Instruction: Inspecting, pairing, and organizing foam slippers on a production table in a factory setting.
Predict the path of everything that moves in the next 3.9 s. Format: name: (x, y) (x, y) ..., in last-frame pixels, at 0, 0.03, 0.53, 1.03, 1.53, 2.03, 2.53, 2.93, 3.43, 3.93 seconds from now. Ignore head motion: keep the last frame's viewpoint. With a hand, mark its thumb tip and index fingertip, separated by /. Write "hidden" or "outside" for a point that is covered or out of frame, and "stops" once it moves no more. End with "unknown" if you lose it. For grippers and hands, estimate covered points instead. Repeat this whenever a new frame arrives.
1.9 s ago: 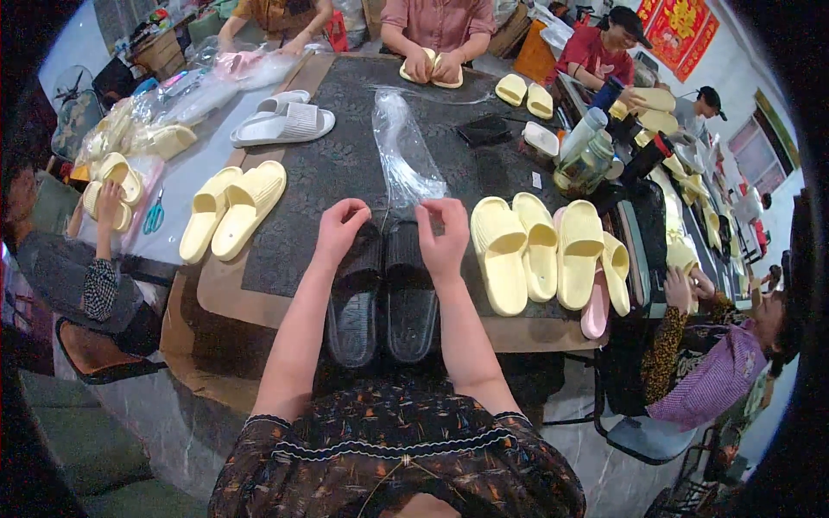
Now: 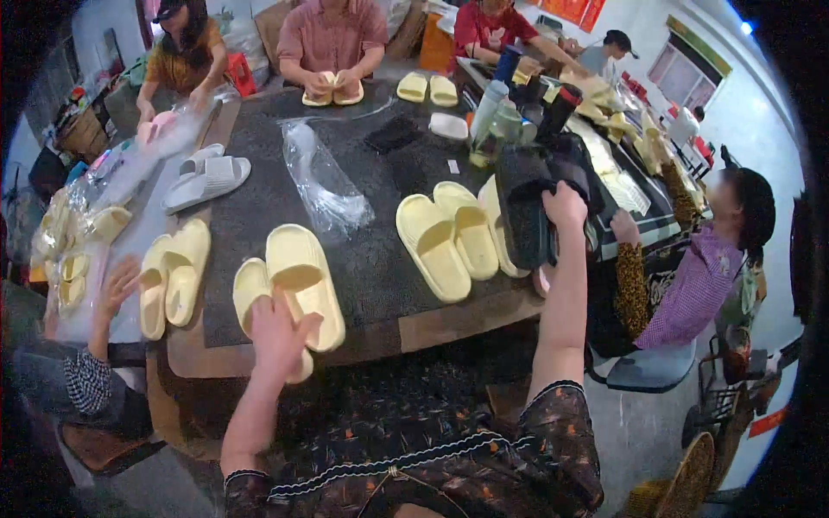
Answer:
pair of yellow ribbed slippers: (288, 295) (292, 296) (323, 298) (324, 309) (324, 314) (328, 310) (347, 310) stops
thin clear plastic tie: hidden hidden hidden hidden hidden (314, 250) (332, 226) (331, 234) stops
left hand: (316, 319)/(276, 287) (321, 320)/(281, 288) (346, 333)/(320, 284) (300, 283)/(294, 250) (300, 256)/(300, 257) (307, 257)/(304, 253) (325, 229)/(323, 225) (325, 239)/(324, 235) stops
right hand: (546, 190)/(559, 194) (545, 193)/(558, 195) (419, 215)/(433, 187) (308, 260)/(315, 245) (316, 251)/(318, 246) (329, 240)/(326, 242) (335, 235)/(339, 232) (338, 233)/(340, 234) (337, 238)/(340, 239) (338, 240)/(342, 241)

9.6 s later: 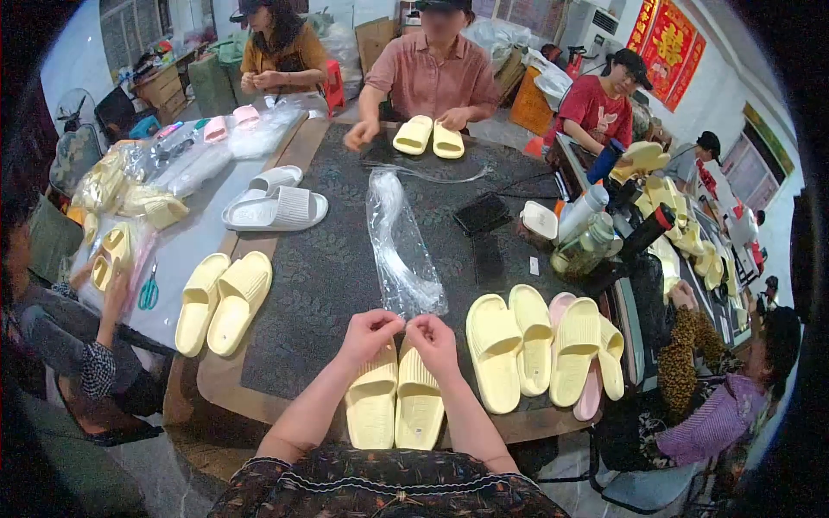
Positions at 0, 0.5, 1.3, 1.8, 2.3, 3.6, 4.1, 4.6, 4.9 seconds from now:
right hand: (410, 327)/(410, 327) (411, 326)/(412, 327) (408, 330)/(410, 330) (407, 331)/(409, 330) (409, 330)/(410, 329) (410, 329)/(410, 326) (411, 326)/(412, 322) (456, 412)/(449, 415) (469, 451)/(462, 460)

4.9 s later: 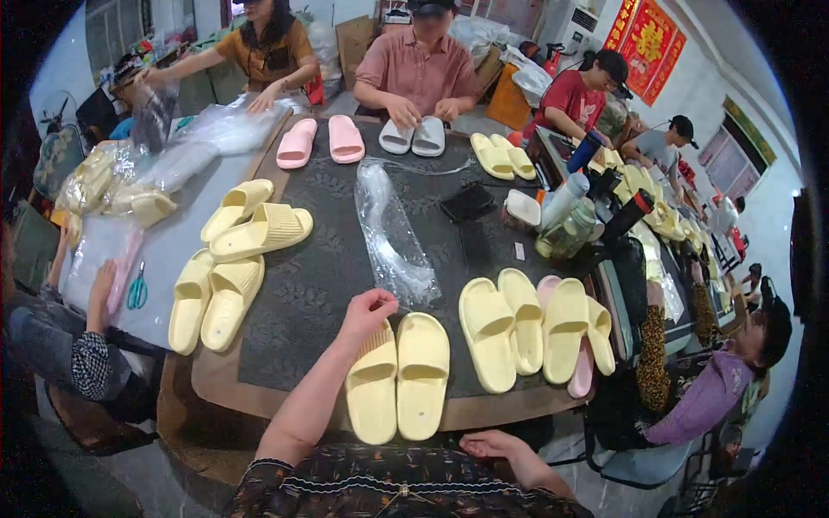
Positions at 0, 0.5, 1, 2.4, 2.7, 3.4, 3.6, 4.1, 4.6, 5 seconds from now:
right hand: (468, 436)/(461, 445) (475, 429)/(470, 431) (475, 440)/(471, 442) (590, 386)/(588, 382) (533, 402)/(533, 395) (442, 413)/(436, 404) (416, 322)/(417, 307) (405, 314)/(408, 308) (410, 311)/(413, 306) (412, 310)/(416, 305)

